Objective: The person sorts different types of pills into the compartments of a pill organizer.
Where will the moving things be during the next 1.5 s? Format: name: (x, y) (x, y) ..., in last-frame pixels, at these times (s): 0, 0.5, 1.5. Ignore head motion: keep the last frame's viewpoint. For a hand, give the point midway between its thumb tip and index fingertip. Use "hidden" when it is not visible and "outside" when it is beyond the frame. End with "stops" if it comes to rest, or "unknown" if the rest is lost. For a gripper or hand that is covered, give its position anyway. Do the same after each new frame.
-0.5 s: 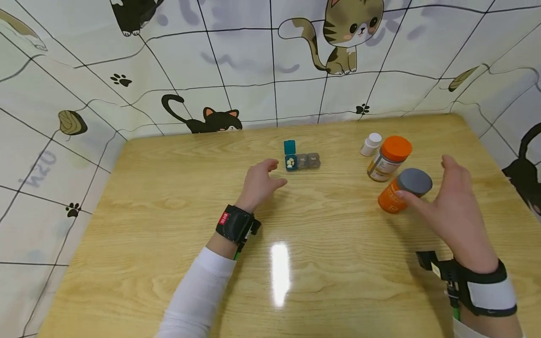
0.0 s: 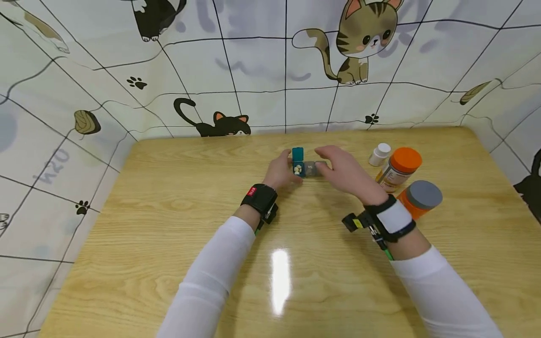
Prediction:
right hand: (322, 155) (305, 151) unknown

